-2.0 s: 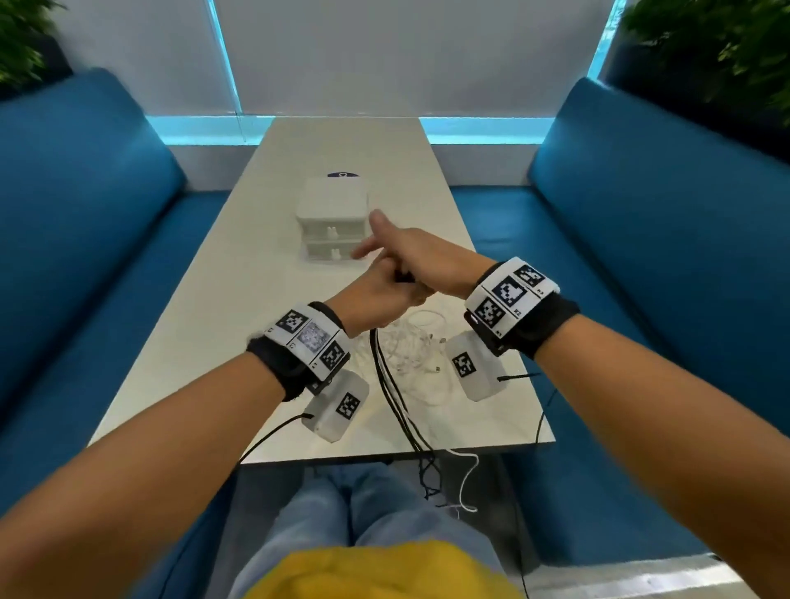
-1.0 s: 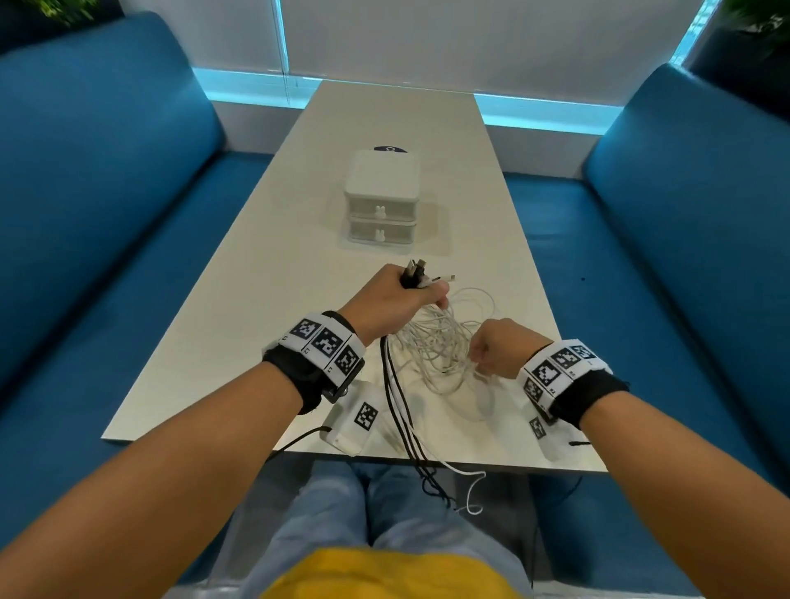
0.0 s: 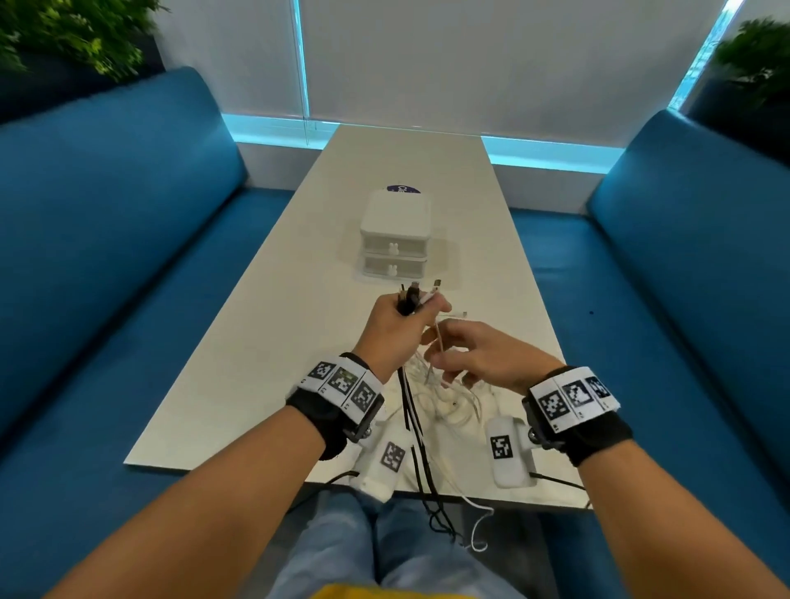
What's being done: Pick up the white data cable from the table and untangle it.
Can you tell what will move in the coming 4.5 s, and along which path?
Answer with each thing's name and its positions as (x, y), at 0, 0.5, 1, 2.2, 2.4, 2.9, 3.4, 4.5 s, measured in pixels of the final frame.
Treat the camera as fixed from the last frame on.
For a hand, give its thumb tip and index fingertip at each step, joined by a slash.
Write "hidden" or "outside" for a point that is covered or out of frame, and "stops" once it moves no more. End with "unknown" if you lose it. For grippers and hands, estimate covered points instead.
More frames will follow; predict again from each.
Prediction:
bundle of black and white cables: (404, 380) (393, 324) (403, 367) (369, 377) (386, 375) (384, 390) (366, 365) (387, 377)
tangle of white data cables: (447, 389) (443, 355) (455, 362) (425, 355) (428, 362) (454, 351) (421, 357) (435, 368)
white data cable: (439, 333) (423, 307) (460, 307) (337, 315) (367, 307) (491, 249) (461, 262) (477, 363)
left hand: (442, 295)/(449, 311) (385, 208)/(395, 242) (441, 289)/(452, 297) (401, 292)/(420, 290) (425, 302)/(434, 274) (437, 319)/(436, 327) (381, 275)/(394, 280) (424, 318)/(428, 301)
right hand: (433, 361)/(421, 345) (452, 353)/(448, 355) (449, 302)/(445, 296) (436, 339)/(432, 304) (425, 305)/(425, 321) (473, 246)/(470, 236) (452, 348)/(455, 355) (485, 347)/(449, 361)

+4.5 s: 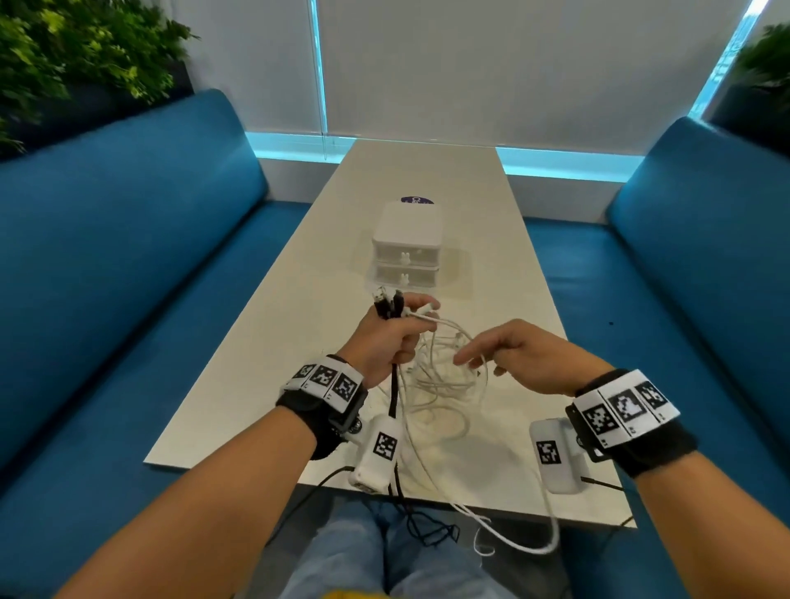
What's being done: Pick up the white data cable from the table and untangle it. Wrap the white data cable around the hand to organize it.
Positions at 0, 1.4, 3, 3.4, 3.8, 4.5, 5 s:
bundle of black and white cables: (395, 383) (682, 515) (601, 487) (607, 455) (524, 384) (339, 389) (313, 410)
tangle of white data cables: (438, 373) (425, 368) (425, 368) (425, 368) (425, 368) (425, 368) (426, 343)
white data cable: (484, 371) (689, 593) (606, 527) (618, 498) hidden hidden hidden
left hand: (431, 325)/(435, 308) (773, 425)/(772, 486) (652, 439)/(595, 479) (682, 360)/(662, 392) (530, 274)/(509, 331) (359, 293)/(336, 320) (353, 345)/(339, 351)
right hand: (492, 355)/(455, 367) (629, 510)/(630, 507) (676, 350)/(595, 380) (767, 318)/(640, 313) (548, 332)/(503, 394) (411, 357)/(395, 352) (410, 362)/(404, 361)

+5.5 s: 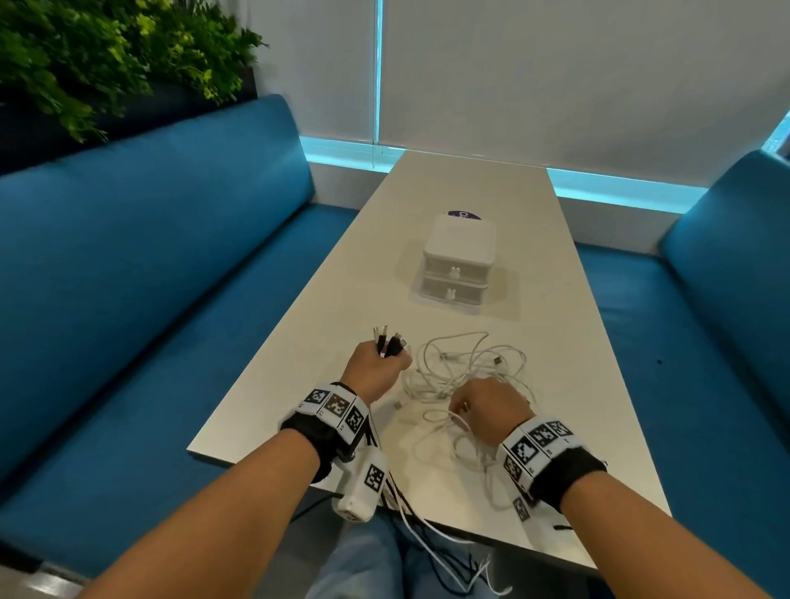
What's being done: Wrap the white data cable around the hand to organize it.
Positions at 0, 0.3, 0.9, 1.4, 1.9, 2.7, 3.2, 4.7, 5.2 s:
bundle of black and white cables: (373, 426) (402, 422) (419, 429) (395, 395) (425, 394) (471, 371) (477, 360) (398, 416) (386, 425)
tangle of white data cables: (464, 377) (473, 389) (487, 396) (497, 371) (497, 388) (507, 402) (508, 396) (495, 395) (474, 391)
white data cable: hidden hidden hidden hidden (490, 340) (504, 344) (521, 337) (432, 347) (417, 351)
left hand: (403, 356)/(396, 362) (421, 364)/(421, 367) (458, 364)/(444, 373) (429, 321)/(417, 327) (464, 330)/(467, 321) (475, 274)/(472, 321) (465, 252)/(479, 298) (398, 325)/(411, 339) (391, 334)/(405, 345)
right hand: (457, 408)/(447, 412) (468, 425)/(460, 429) (489, 434)/(472, 444) (521, 357)/(509, 350) (507, 339)/(500, 350) (507, 366)/(511, 380) (483, 360)/(486, 372) (519, 388)/(521, 400) (512, 384)/(487, 331)

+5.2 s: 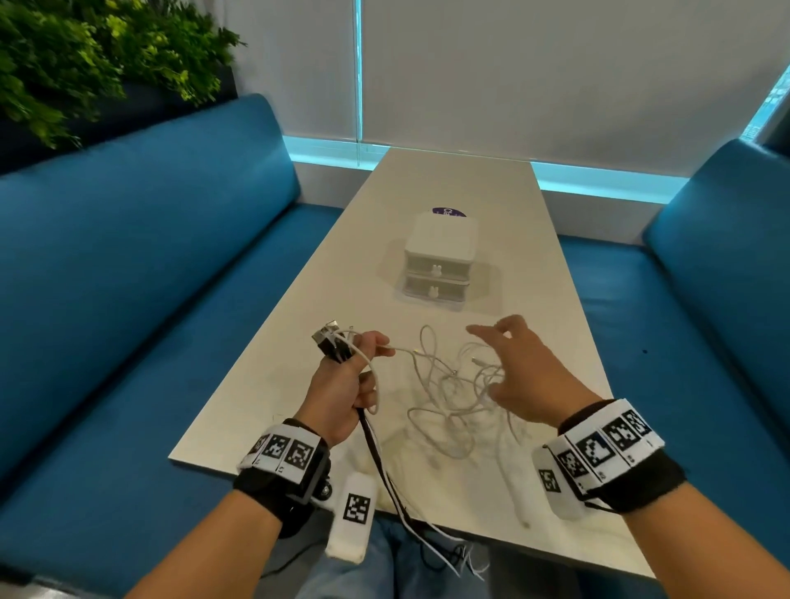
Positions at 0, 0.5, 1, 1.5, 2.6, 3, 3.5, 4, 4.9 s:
bundle of black and white cables: (365, 426) (377, 439) (397, 460) (369, 443) (415, 445) (431, 460) (521, 485) (687, 581) outside
tangle of white data cables: (454, 389) (454, 411) (452, 423) (473, 393) (496, 404) (501, 398) stops
white data cable: (395, 351) (406, 354) (480, 335) (361, 320) (483, 364) (443, 470) outside outside outside
left hand: (369, 335)/(383, 346) (383, 341)/(402, 351) (445, 383)/(448, 384) (373, 347)/(380, 348) (472, 387)/(481, 376) (468, 395)/(473, 400) (604, 416)/(618, 423) outside outside
right hand: (492, 380)/(466, 329) (423, 383)/(429, 386) (433, 343)/(426, 337) (501, 397)/(502, 397) (501, 351)/(492, 344) (560, 365)/(540, 351) (642, 547)/(631, 542) outside outside

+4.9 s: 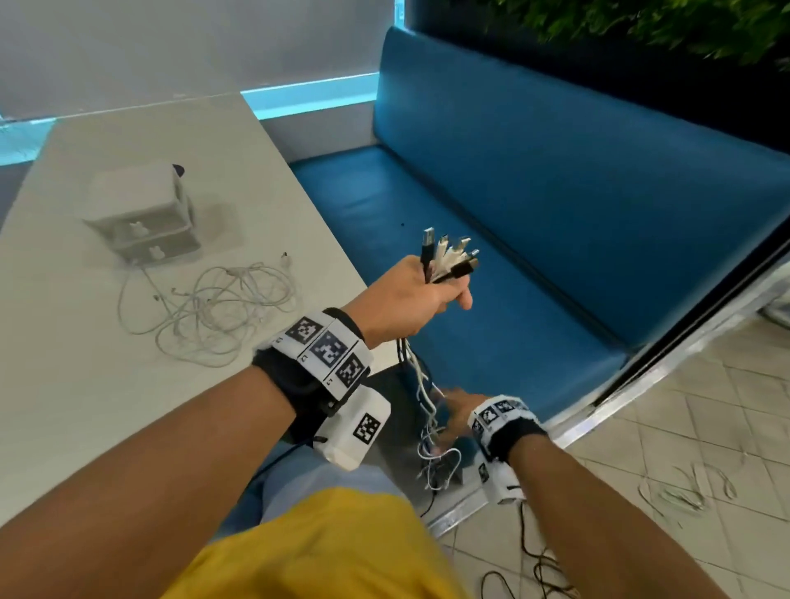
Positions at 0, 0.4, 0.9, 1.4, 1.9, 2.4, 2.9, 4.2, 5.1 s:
bundle of black and white cables: (407, 352) (377, 356) (339, 349) (333, 327) (330, 299) (358, 333) (402, 331) (307, 340) (104, 375)
tangle of white data cables: (216, 309) (216, 309) (216, 309) (216, 309) (216, 309) (216, 309) (216, 309) (216, 309) (176, 300)
white data cable: (428, 432) (391, 426) (360, 408) (363, 414) hidden hidden hidden hidden hidden
left hand: (467, 273)/(461, 308) (410, 296)/(419, 312) (358, 273)/(370, 255) (354, 239)/(359, 252) (298, 180)/(305, 220) (400, 324)/(389, 288) (457, 285)/(409, 293) (326, 265)/(328, 278) (90, 270)/(102, 304)
right hand: (434, 451)/(431, 401) (381, 202)/(358, 244) (293, 204)/(303, 263) (353, 146)/(310, 182) (375, 300)/(374, 343) (400, 293)/(396, 291) (486, 221)/(422, 238) (312, 218)/(298, 228) (240, 257)/(242, 267)

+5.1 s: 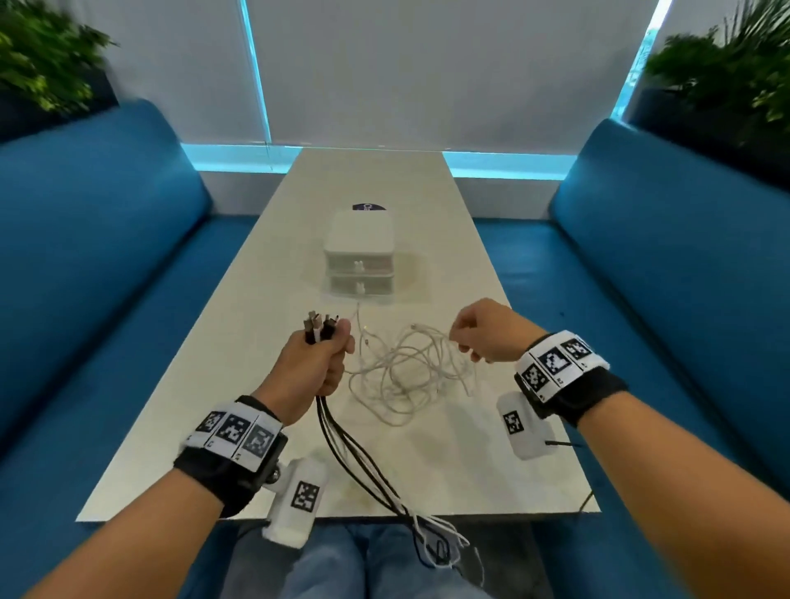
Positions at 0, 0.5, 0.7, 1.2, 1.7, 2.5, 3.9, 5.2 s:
bundle of black and white cables: (327, 414) (337, 413) (346, 415) (367, 420) (344, 421) (355, 358) (352, 391) (324, 393)
tangle of white data cables: (405, 368) (395, 367) (399, 370) (392, 379) (389, 385) (400, 378) (393, 368) (375, 376)
left hand: (347, 315)/(346, 349) (351, 321)/(360, 348) (364, 323)/(378, 347) (430, 352)/(417, 341) (372, 353)/(373, 334) (358, 266)/(366, 263) (380, 298)/(389, 311) (356, 313)/(350, 285)
right hand: (453, 334)/(451, 343) (443, 369)/(423, 372) (443, 369)/(424, 372) (428, 347)/(418, 349) (413, 322)/(410, 322) (402, 333)/(386, 343) (386, 348)/(382, 327) (384, 335)/(380, 344)

